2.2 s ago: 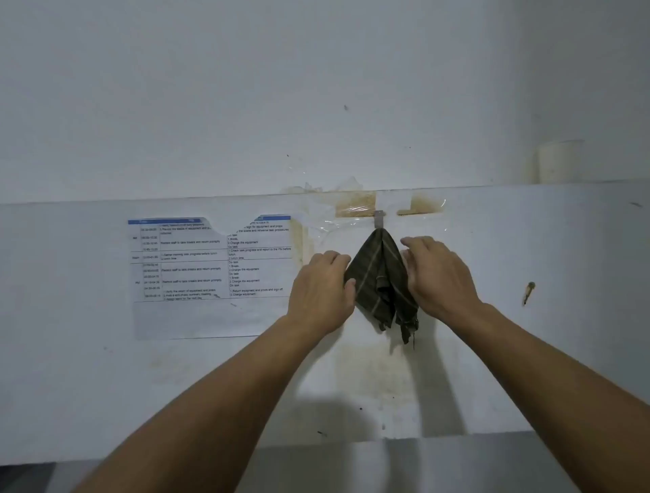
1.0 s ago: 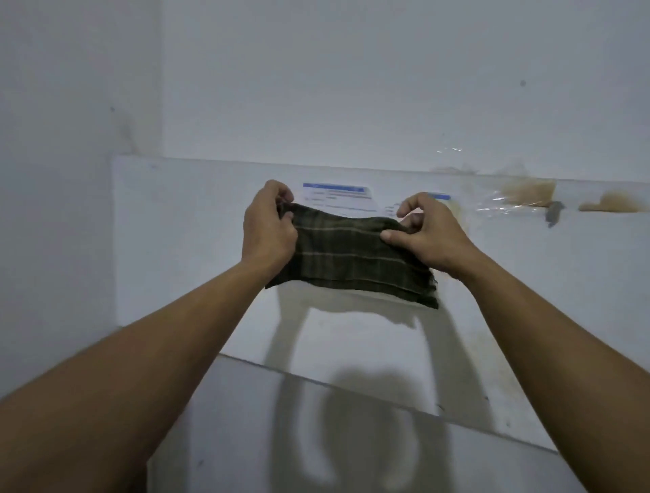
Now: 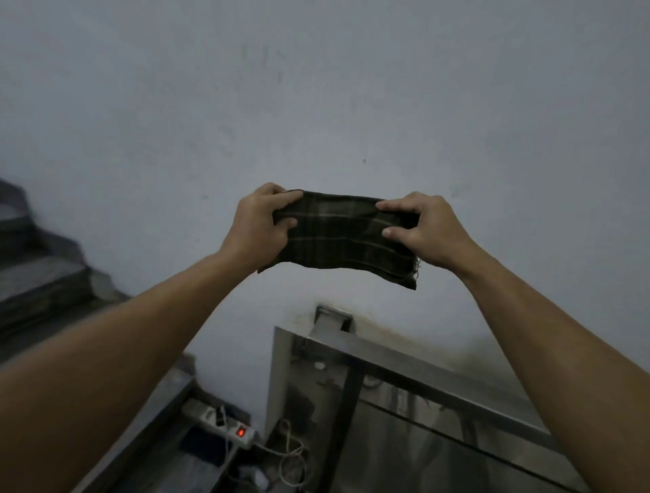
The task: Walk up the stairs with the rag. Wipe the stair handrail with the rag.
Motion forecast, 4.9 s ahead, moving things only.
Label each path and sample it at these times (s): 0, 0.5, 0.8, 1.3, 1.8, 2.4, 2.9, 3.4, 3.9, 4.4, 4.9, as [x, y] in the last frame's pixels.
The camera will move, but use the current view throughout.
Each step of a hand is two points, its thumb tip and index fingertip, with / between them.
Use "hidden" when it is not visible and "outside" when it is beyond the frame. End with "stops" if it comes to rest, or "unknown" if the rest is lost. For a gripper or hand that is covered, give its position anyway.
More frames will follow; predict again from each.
dark green plaid rag: [340, 235] [41, 240] outside outside hidden hidden hidden hidden hidden hidden hidden
left hand: [290, 218]/[296, 192] outside outside outside unknown
right hand: [383, 234]/[377, 208] [102, 214]/[75, 189] outside outside outside unknown

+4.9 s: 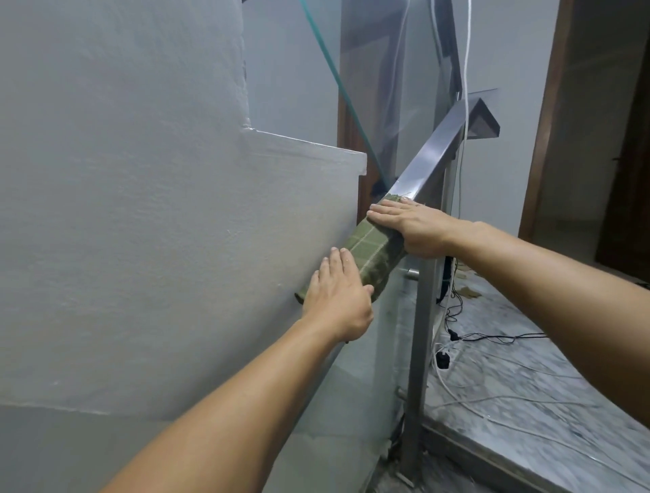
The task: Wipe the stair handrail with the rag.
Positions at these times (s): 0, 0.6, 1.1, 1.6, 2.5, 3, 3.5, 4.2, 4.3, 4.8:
dark green plaid rag: [368, 254] [276, 391] outside hidden hidden hidden hidden hidden hidden hidden
left hand: [368, 283]/[341, 246] [265, 451]/[232, 382] outside unknown
right hand: [408, 233]/[368, 208] [316, 354]/[277, 318] outside unknown

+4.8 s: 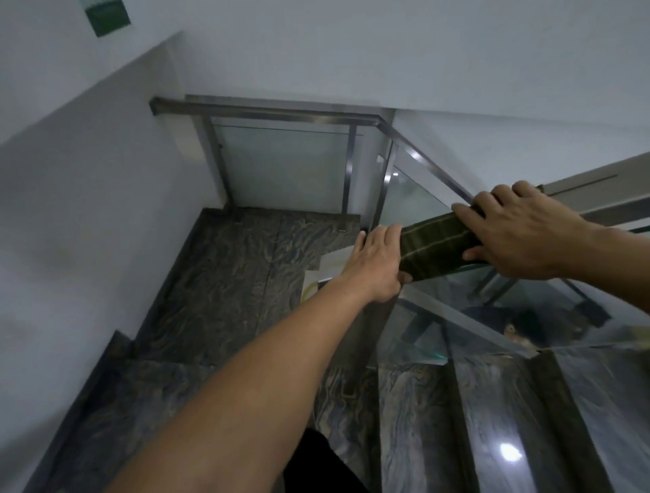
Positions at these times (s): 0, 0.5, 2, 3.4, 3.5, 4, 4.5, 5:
dark green plaid rag: [435, 247] [372, 262] [327, 273] [311, 294] [308, 293] [308, 304] [315, 293] [334, 278]
left hand: [410, 278]/[404, 229] [358, 289]/[358, 242] [314, 279]/[334, 281] [300, 292]/[331, 285] [298, 291]/[327, 285] [312, 290]/[335, 292] [322, 283]/[343, 282] [349, 282]/[369, 287]
right hand: [459, 253]/[454, 207] [387, 269]/[394, 227] [315, 292]/[337, 265] [300, 291]/[318, 304] [297, 292]/[317, 307] [296, 311]/[311, 329] [299, 293]/[313, 310] [308, 263]/[322, 273]

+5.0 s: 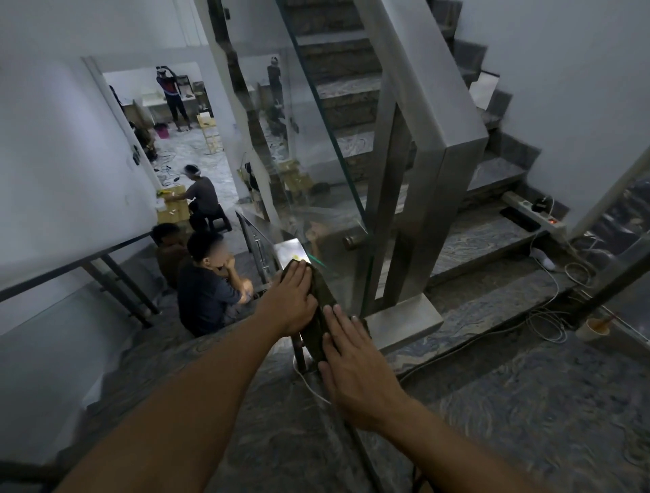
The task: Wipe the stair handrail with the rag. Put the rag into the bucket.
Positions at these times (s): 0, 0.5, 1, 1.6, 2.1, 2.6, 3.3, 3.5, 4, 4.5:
dark green plaid rag: [319, 310] [308, 276] [302, 267] [341, 329] [392, 329] [486, 335] outside outside outside outside
left hand: [313, 290]/[308, 263] [306, 259]/[306, 236] [294, 253]/[290, 243] [322, 319]/[301, 290] [365, 371]/[356, 341] [451, 322]/[461, 297] outside outside outside outside
right hand: [318, 362]/[321, 332] [299, 349]/[307, 302] [298, 312]/[302, 271] [355, 379]/[349, 339] [426, 339]/[411, 317] [529, 357]/[515, 340] outside outside outside outside

